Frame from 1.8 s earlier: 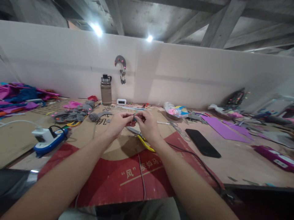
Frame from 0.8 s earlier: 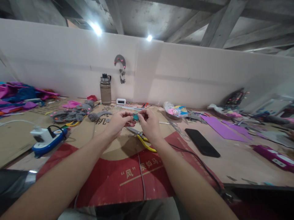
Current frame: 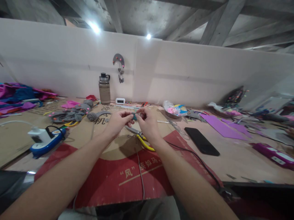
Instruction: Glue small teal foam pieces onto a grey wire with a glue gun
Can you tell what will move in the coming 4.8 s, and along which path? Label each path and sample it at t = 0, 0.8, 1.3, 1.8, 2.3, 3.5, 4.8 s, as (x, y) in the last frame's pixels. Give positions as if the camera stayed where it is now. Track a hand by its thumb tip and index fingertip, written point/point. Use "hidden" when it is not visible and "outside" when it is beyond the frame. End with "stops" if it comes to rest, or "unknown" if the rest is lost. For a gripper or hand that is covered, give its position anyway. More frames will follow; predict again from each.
grey cord with teal foam piece: (135, 117) (135, 118) (135, 118) (134, 119) (134, 118) (134, 117) (118, 107)
left hand: (136, 116)/(137, 115) (136, 116)/(138, 115) (135, 117)/(138, 116) (135, 117)/(137, 116) (136, 117)/(135, 117) (134, 115)/(134, 115) (117, 104)/(116, 104)
right hand: (137, 115)/(137, 113) (137, 114)/(136, 115) (137, 115)/(136, 116) (137, 115)/(137, 114) (137, 115)/(137, 116) (136, 114)/(137, 121) (149, 120)/(148, 121)

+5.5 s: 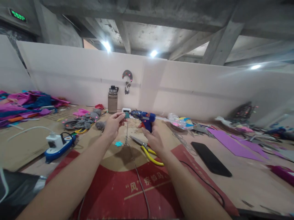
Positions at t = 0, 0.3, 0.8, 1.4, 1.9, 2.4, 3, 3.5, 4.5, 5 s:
grey cord with teal foam piece: (127, 115) (128, 115) (128, 115) (128, 115) (128, 115) (130, 117) (137, 120) (138, 121) (139, 124) (140, 127)
blue hot glue gun: (145, 118) (144, 118) (143, 119) (144, 119) (144, 118) (154, 127) (165, 135) stops
left hand: (126, 114)/(125, 114) (126, 114)/(126, 114) (127, 115)/(126, 115) (127, 114)/(127, 114) (126, 114)/(125, 114) (128, 116)/(128, 115) (135, 121)/(136, 120) (138, 121)/(139, 122) (138, 123)/(138, 124) (140, 125)/(140, 125)
right hand: (144, 127)/(142, 123) (143, 128)/(141, 124) (142, 128)/(142, 123) (142, 128)/(142, 122) (142, 128)/(142, 125) (153, 131)/(155, 130) (137, 125)/(143, 121) (141, 123)/(140, 125) (142, 124)/(142, 123) (143, 125)/(143, 126)

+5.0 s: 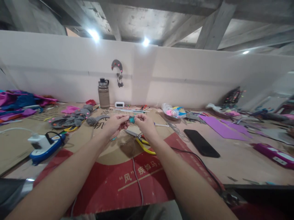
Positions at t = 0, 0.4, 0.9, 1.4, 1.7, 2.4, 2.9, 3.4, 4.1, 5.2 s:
grey cord with teal foam piece: (132, 120) (132, 121) (131, 122) (130, 123) (130, 124) (129, 124) (129, 121) (130, 122) (130, 120) (124, 117)
blue hot glue gun: (153, 125) (153, 125) (153, 125) (153, 125) (153, 125) (153, 125) (153, 125) (153, 125) (153, 125) (145, 121)
left hand: (130, 118)/(132, 118) (131, 119)/(132, 118) (130, 120)/(130, 121) (131, 121)/(130, 122) (131, 122)/(130, 124) (131, 122)/(129, 122) (129, 119)/(128, 120) (131, 120)/(130, 120) (130, 119)/(130, 118) (123, 115)/(123, 116)
right hand: (135, 118)/(135, 119) (134, 119)/(134, 120) (133, 121)/(134, 122) (132, 121)/(133, 122) (131, 123)/(133, 123) (131, 122)/(132, 123) (131, 120)/(132, 119) (133, 119)/(134, 121) (133, 119)/(134, 120) (146, 125)/(146, 123)

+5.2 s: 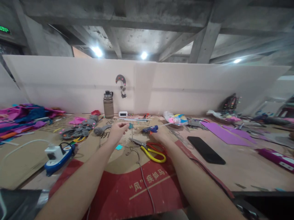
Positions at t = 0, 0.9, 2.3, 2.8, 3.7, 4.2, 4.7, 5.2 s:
grey cord with teal foam piece: (130, 126) (125, 123) (126, 123) (126, 123) (126, 122) (124, 123) (129, 123) (136, 126)
blue hot glue gun: (151, 130) hidden (140, 121) (140, 121) (141, 121) (142, 120) (145, 133) hidden
left hand: (130, 124)/(130, 125) (125, 120)/(123, 121) (125, 121)/(124, 122) (125, 121)/(125, 122) (125, 121)/(124, 122) (124, 120)/(123, 122) (127, 121)/(127, 121) (134, 126)/(134, 125)

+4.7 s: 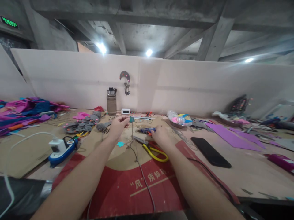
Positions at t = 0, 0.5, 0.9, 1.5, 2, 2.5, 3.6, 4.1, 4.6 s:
grey cord with teal foam piece: (131, 120) (138, 124) (140, 124) (142, 124) (143, 125) (141, 128) (139, 131) (140, 129) (141, 128)
small teal foam piece: (120, 144) (120, 144) (120, 144) (120, 144) (120, 144) (120, 144) (120, 144) (120, 144) (138, 126)
left hand: (130, 118)/(130, 118) (137, 123)/(137, 122) (140, 124)/(138, 123) (142, 125)/(140, 124) (140, 124)/(141, 125) (140, 128)/(140, 129) (139, 131)/(141, 129) (140, 130)/(138, 128) (140, 127)/(136, 128)
right hand: (151, 129)/(154, 130) (140, 126)/(143, 123) (144, 124)/(143, 125) (146, 122)/(144, 127) (147, 123)/(146, 127) (141, 127)/(143, 133) (139, 130)/(140, 134) (141, 127)/(142, 129) (143, 124)/(144, 128)

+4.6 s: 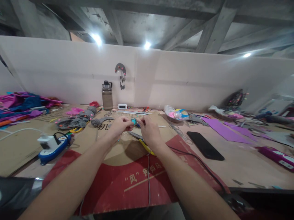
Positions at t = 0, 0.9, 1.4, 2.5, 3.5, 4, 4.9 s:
left hand: (135, 123)/(131, 123) (139, 122)/(134, 122) (137, 120)/(139, 121) (136, 122)/(137, 125) (139, 122)/(140, 122) (138, 122)/(136, 121) (136, 118)/(135, 120)

